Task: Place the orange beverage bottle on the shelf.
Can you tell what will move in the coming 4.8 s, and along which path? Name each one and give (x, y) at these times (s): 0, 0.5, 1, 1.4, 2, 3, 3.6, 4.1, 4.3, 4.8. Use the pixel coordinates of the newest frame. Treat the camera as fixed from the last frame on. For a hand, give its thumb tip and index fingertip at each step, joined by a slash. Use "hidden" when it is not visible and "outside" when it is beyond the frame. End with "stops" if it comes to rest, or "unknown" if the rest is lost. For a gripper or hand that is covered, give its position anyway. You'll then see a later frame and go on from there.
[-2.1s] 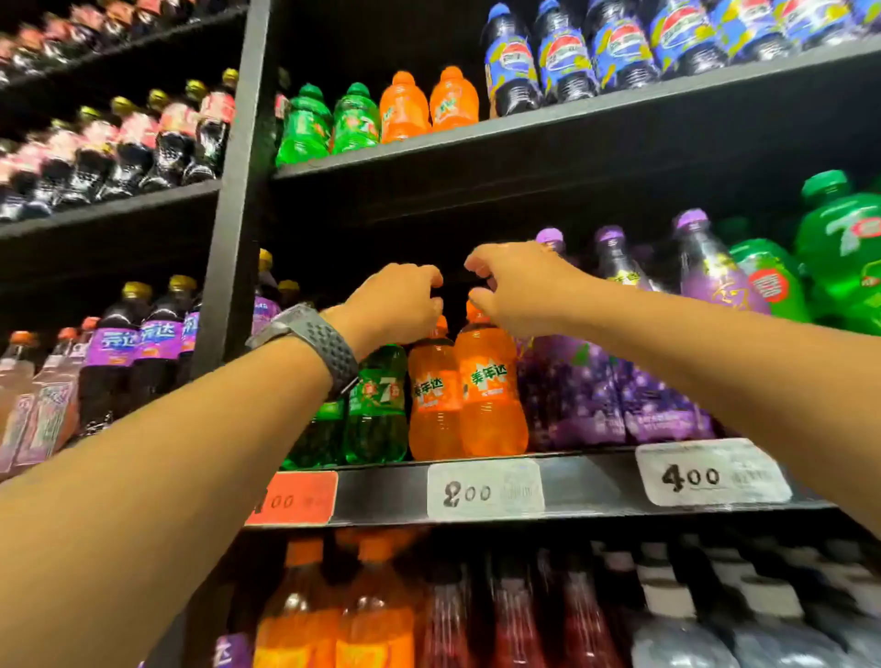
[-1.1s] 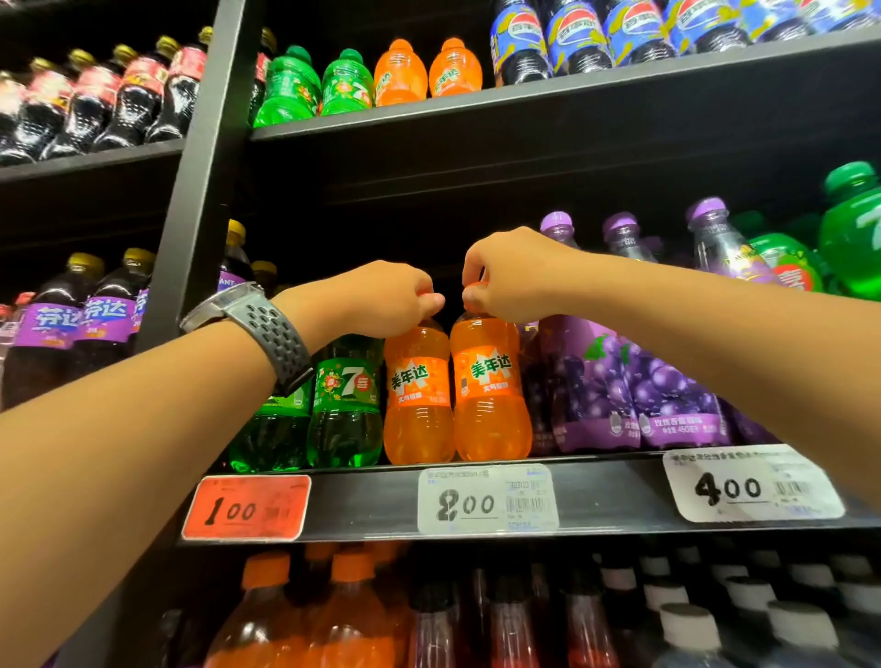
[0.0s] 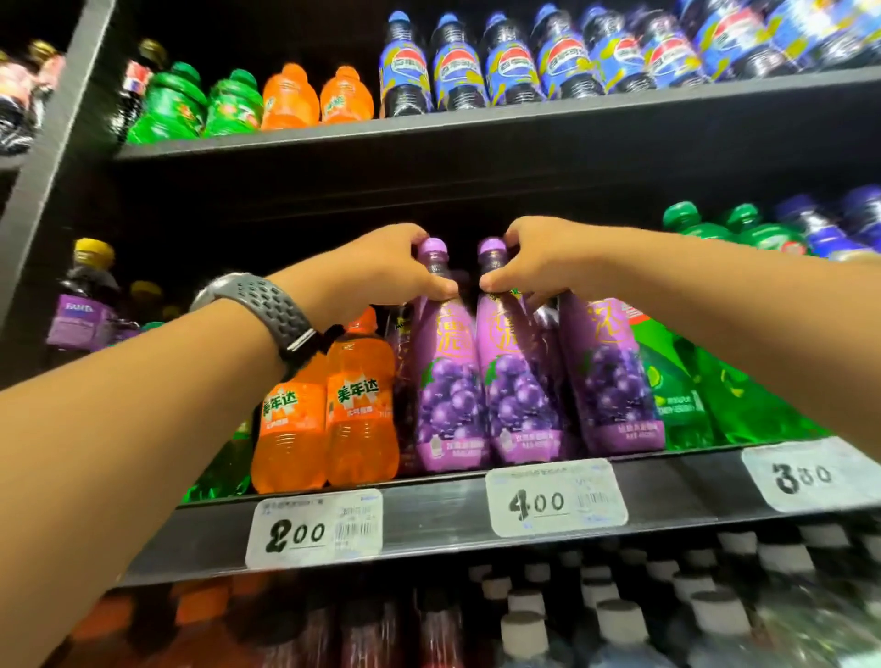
purple grape soda bottle: (447, 365) (521, 409) stops
green 7up bottle: (668, 375) (668, 375) (668, 375) (668, 375) (668, 375) (654, 352) (634, 348) (635, 340) (634, 340) (632, 348)
green 7up bottle: (743, 379) (743, 379) (743, 379) (743, 379) (734, 330) (711, 334) (698, 333) (695, 334) (691, 334) (681, 333)
left hand: (460, 289)/(438, 243) (477, 256)/(452, 206) (562, 244)/(565, 206) (585, 227)/(565, 210) (590, 275)/(569, 240) (621, 234)/(610, 224) (626, 235)/(598, 235) (631, 216)/(595, 230) (629, 216)/(591, 230) (638, 238)/(611, 246)
right hand: (474, 287)/(500, 273) (541, 213)/(550, 201) (551, 281)/(588, 256) (577, 297)/(590, 291) (693, 225)/(687, 195) (684, 207)/(675, 210) (671, 208)/(668, 223) (658, 214)/(678, 222) (651, 215)/(675, 222) (691, 176)/(703, 186)

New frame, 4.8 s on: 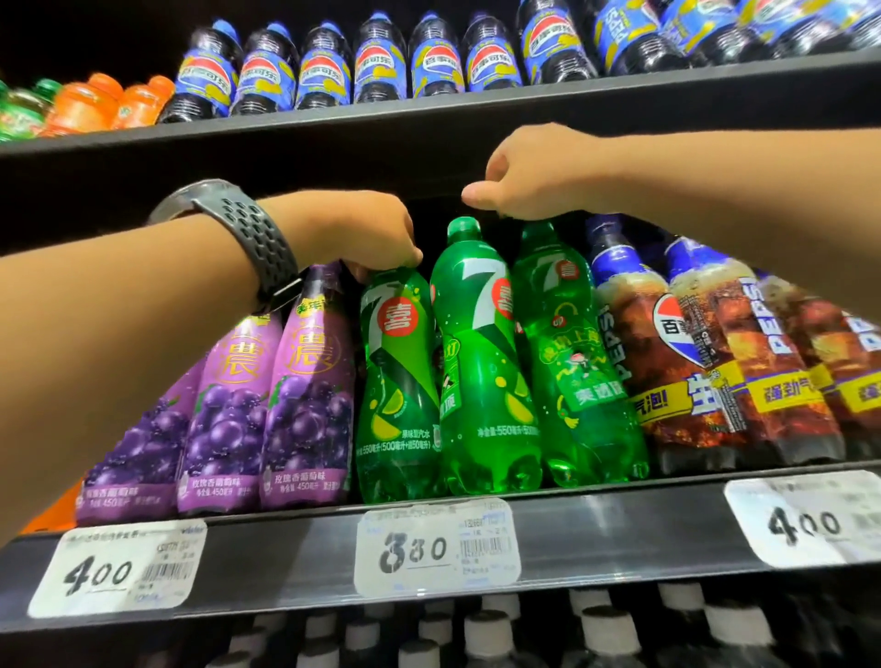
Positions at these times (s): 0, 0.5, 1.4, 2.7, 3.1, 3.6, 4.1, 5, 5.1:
green 7up bottle: (482, 361) (482, 365) (474, 366) (457, 371) (474, 364) (515, 397) stops
green 7up bottle: (574, 358) (578, 361) (571, 363) (576, 359) (593, 379) stops
Pepsi bottle with iced-cola label: (658, 355) (658, 355) (658, 355) (658, 355) (658, 355) (658, 355) (669, 357) (680, 350) (681, 352)
Pepsi bottle with iced-cola label: (757, 351) (757, 351) (757, 351) (757, 351) (762, 344) (771, 343) (785, 345) (801, 345) (798, 345)
left hand: (423, 257)/(407, 265) (534, 247)/(478, 245) (503, 247)/(485, 237) (600, 247)/(540, 227) (504, 254)/(487, 223) (560, 226)/(529, 186) (671, 253)/(594, 241) (659, 253)/(619, 222) (657, 251)/(620, 222)
right hand: (459, 191)/(497, 201) (507, 239)/(539, 234) (522, 247)/(523, 245) (620, 196)/(622, 194) (650, 212)/(655, 219) (659, 215)/(657, 223) (663, 215)/(664, 226) (664, 230)/(676, 226) (654, 233)/(685, 229)

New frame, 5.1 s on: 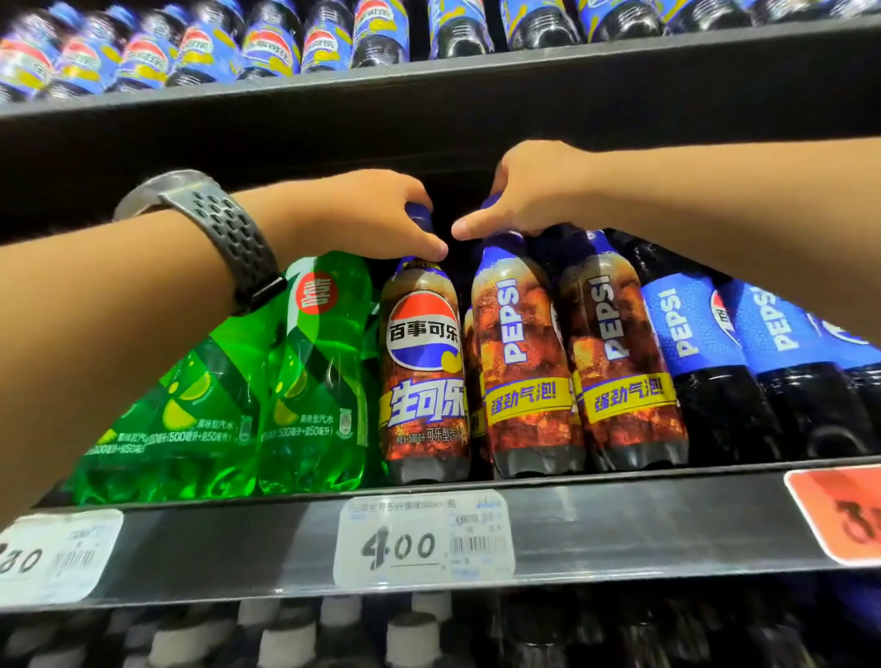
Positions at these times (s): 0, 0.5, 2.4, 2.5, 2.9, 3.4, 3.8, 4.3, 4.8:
Pepsi bottle with iced-cola label: (618, 347) (618, 347) (606, 342) (605, 340) (606, 338) (600, 338) (615, 335) (638, 366) (638, 366)
left hand: (454, 248)/(436, 216) (446, 245)/(434, 214) (620, 247)/(578, 204) (631, 240)/(580, 201) (645, 251)/(585, 189) (615, 246)/(581, 180) (651, 213)/(598, 165) (690, 166)/(645, 192) (669, 191)/(661, 202)
right hand: (446, 230)/(501, 225) (445, 224)/(500, 211) (631, 198)/(640, 211) (640, 190)/(649, 204) (651, 212)/(644, 215) (614, 199)/(633, 199) (608, 201)/(638, 202) (726, 166)/(693, 173) (696, 193)/(730, 210)

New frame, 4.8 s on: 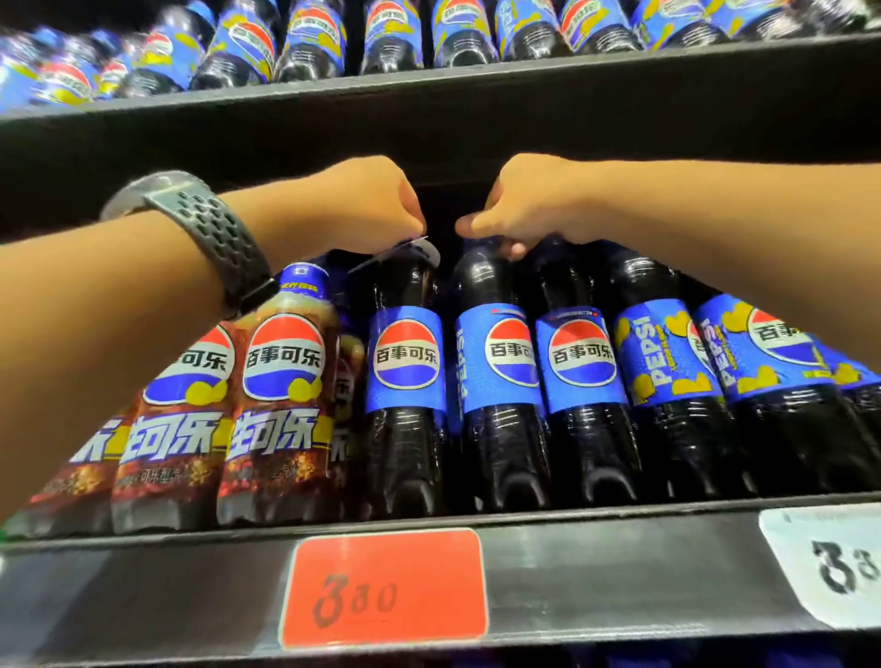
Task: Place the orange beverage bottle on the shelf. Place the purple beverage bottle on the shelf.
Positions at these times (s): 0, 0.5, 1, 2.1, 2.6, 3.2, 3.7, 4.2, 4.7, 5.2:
lemon Pepsi bottle: (663, 354) (663, 354) (663, 354) (669, 353) (671, 353) (667, 352) (660, 352) (657, 352) (660, 351) (813, 369)
lemon Pepsi bottle: (764, 347) (764, 347) (762, 343) (749, 343) (753, 343) (772, 342) (827, 347) stops
lemon Pepsi bottle: (847, 369) (847, 369) (847, 369) (847, 369) (847, 369) (847, 369) (856, 334) (824, 339) (854, 335) outside
left hand: (419, 226)/(425, 235) (405, 224)/(424, 230) (535, 209)/(528, 204) (572, 216)/(549, 228) (671, 209)/(612, 217) (636, 228)/(644, 221) (634, 233)/(649, 225) (630, 233)/(656, 224) (675, 225)/(653, 213) outside
right hand: (455, 227)/(493, 244) (439, 212)/(485, 232) (563, 207)/(570, 204) (601, 224)/(599, 225) (692, 206)/(687, 208) (650, 227)/(676, 209) (738, 177)/(740, 191) (731, 231)/(735, 227) (758, 207)/(767, 199) outside

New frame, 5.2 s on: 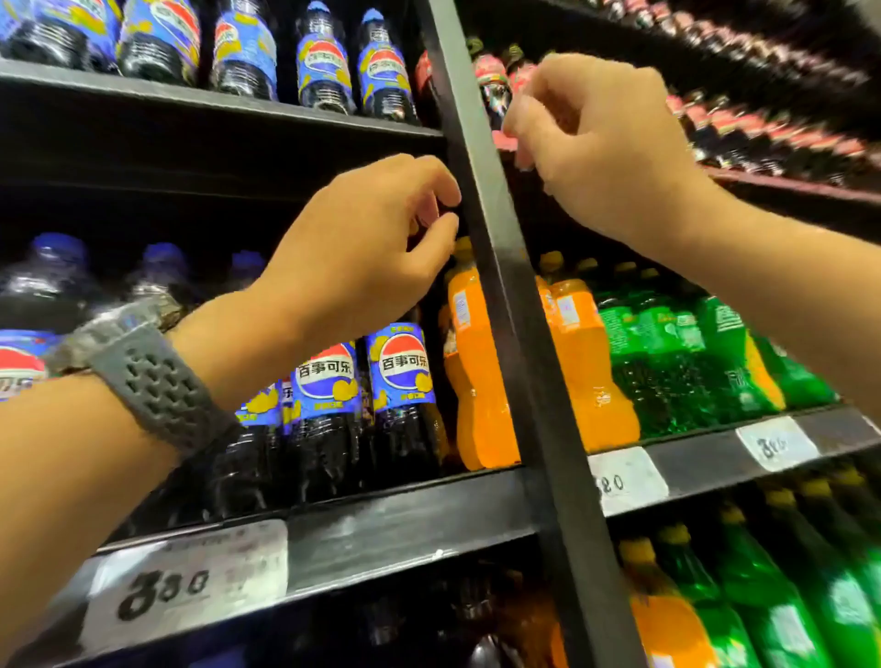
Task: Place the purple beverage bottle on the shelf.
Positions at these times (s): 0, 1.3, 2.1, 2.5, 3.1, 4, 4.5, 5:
orange Fanta bottle: (482, 365) (452, 366) (487, 363) (503, 363) (526, 377) stops
orange Fanta bottle: (562, 365) (540, 363) (536, 362) (545, 362) (562, 360) (572, 373) stops
green Sprite bottle: (630, 358) (630, 358) (630, 358) (630, 358) (630, 358) (639, 357) (643, 356) (654, 354)
left hand: (455, 214)/(460, 196) (486, 272)/(470, 263) (488, 276)/(483, 258) (506, 263)/(495, 252) (561, 271)/(534, 236) (594, 297)/(549, 249) (577, 297)/(551, 244) (612, 272)/(592, 241)
right hand: (524, 93)/(521, 131) (524, 235)/(512, 231) (504, 250)/(504, 244) (518, 233)/(517, 246) (553, 261)/(546, 256) (588, 277)/(576, 256) (587, 275)/(575, 255) (586, 260)/(589, 250)

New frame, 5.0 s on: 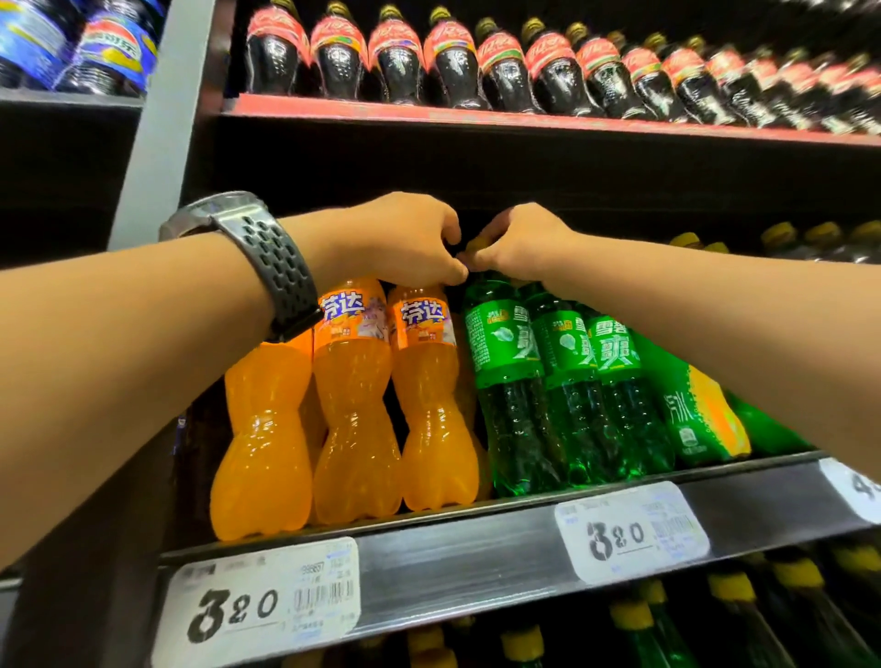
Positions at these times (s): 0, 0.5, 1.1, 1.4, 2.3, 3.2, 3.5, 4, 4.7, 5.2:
green Sprite bottle: (509, 379) (529, 378) (540, 376) (546, 393) stops
green and yellow Sprite tea bottle: (692, 393) (692, 393) (692, 393) (692, 393) (692, 393) (692, 393) (682, 371) (656, 370) (663, 368) (671, 371)
green and yellow Sprite tea bottle: (764, 424) (764, 424) (764, 424) (764, 424) (764, 424) (764, 424) (754, 360) (729, 361) (707, 360) (684, 360)
left hand: (470, 269)/(460, 231) (547, 262)/(492, 221) (521, 287)/(488, 229) (584, 262)/(525, 241) (554, 248)/(538, 246) (608, 247)/(596, 240) (653, 246)/(620, 233) (631, 252)/(604, 247) (634, 242)/(621, 245) (673, 240)/(632, 237)
right hand: (452, 255)/(472, 242) (549, 233)/(534, 239) (579, 250)/(566, 240) (571, 263)/(567, 259) (577, 259)/(568, 248) (634, 224)/(607, 216) (659, 229)/(651, 227) (667, 248)/(660, 246) (671, 247)/(672, 245) (690, 218)/(688, 220)

